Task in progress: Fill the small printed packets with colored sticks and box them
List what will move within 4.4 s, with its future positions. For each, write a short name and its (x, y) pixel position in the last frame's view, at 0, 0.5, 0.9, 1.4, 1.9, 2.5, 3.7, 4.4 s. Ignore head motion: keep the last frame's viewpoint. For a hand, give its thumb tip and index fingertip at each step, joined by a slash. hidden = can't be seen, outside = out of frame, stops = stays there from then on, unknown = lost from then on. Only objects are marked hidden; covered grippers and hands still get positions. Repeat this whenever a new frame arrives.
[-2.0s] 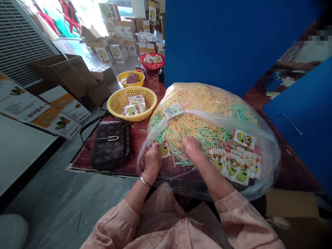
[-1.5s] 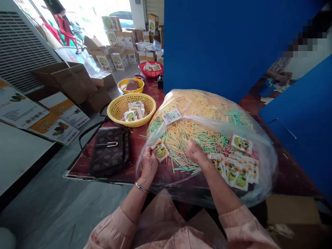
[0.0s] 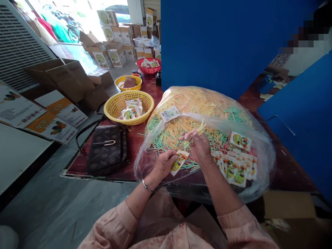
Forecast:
small printed packet: (179, 163) (178, 163) (178, 158) (179, 158) (175, 155) (197, 166) hidden hidden
small bunch of colored sticks: (198, 131) (186, 142) (186, 140) hidden hidden hidden hidden hidden
stack of filled printed packets: (234, 167) (234, 167) (234, 167) (234, 167) (234, 167) (234, 167) (225, 167) (237, 169)
left hand: (178, 157)/(178, 160) (179, 155)/(176, 154) (177, 153)/(176, 151) (177, 152)/(175, 153) (172, 151)/(173, 152) (195, 161)/(192, 162) (218, 169)/(218, 165) (235, 175)/(233, 157)
right hand: (195, 133)/(190, 136) (183, 144)/(180, 145) (186, 140)/(177, 137) (180, 144)/(174, 139) (189, 144)/(183, 139) (212, 155)/(212, 142) (234, 170)/(239, 160) (241, 176)/(250, 163)

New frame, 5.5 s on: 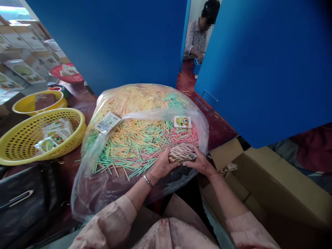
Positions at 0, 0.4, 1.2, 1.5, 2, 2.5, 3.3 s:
stack of filled printed packets: (182, 154) (182, 156) (187, 159) (242, 168) (228, 181) (216, 178) (216, 176)
left hand: (181, 165)/(177, 147) (180, 164)/(176, 148) (189, 164)/(186, 147) (207, 167)/(210, 152) (198, 169)/(205, 158) stops
right hand: (184, 163)/(185, 145) (184, 166)/(182, 148) (190, 164)/(187, 153) (247, 171)/(243, 162) (235, 187)/(231, 183) (220, 185)/(216, 181) (218, 183)/(219, 170)

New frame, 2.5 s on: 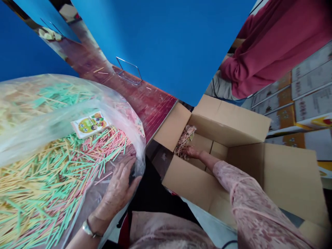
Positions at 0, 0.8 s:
right hand: (187, 154)/(183, 153) (185, 154)/(181, 142)

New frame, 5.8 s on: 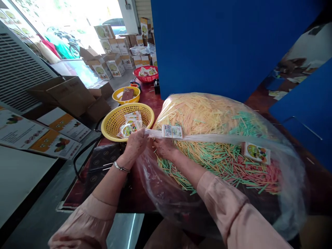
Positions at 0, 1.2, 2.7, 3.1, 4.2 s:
large clear plastic bag of colored sticks: (220, 156) (215, 154) (215, 150) stops
left hand: (147, 133)/(147, 137) (168, 159)/(172, 158) (186, 169)/(189, 169) unknown
right hand: (155, 148)/(152, 146) (172, 159)/(167, 154) (202, 189)/(191, 180) (206, 195)/(191, 190) (152, 151)/(153, 151)

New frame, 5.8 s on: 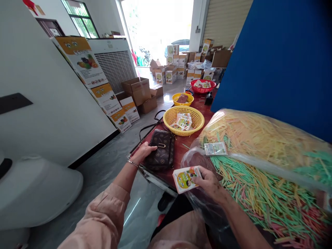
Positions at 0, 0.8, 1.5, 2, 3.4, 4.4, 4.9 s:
thin stack of empty printed packets: (187, 178) (192, 163) stops
dark brown patterned handbag: (160, 149) (148, 164) (152, 175) (150, 170) (151, 172) (161, 187) (160, 184)
left hand: (158, 147)/(154, 145) (142, 161)/(145, 156) (146, 171)/(151, 166) (145, 172)/(155, 170) (147, 175)/(156, 173) (150, 192)/(154, 176) (153, 180)/(152, 167)
right hand: (192, 177)/(189, 173) (197, 160)/(199, 158) (175, 148)/(174, 145) (175, 147)/(174, 141) (167, 173)/(159, 175) (172, 171)/(168, 169) (164, 161)/(162, 161)

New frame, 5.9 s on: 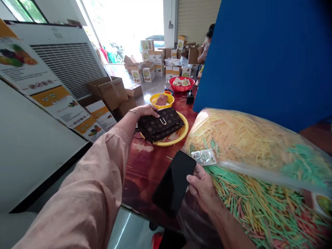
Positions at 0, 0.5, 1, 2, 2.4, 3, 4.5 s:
black smartphone: (174, 182) (175, 180) (162, 200) (142, 176) (141, 174) (141, 173) (142, 160)
left hand: (160, 118)/(160, 116) (171, 158)/(176, 168) (150, 185)/(174, 191) (132, 167)/(152, 169) (131, 165)/(150, 167) (132, 165)/(150, 166) (184, 189)/(186, 170)
right hand: (187, 175)/(187, 166) (187, 176)/(189, 167) (181, 195)/(175, 182) (199, 208)/(195, 200) (199, 207)/(195, 201) (201, 210)/(197, 202) (186, 182)/(187, 174)

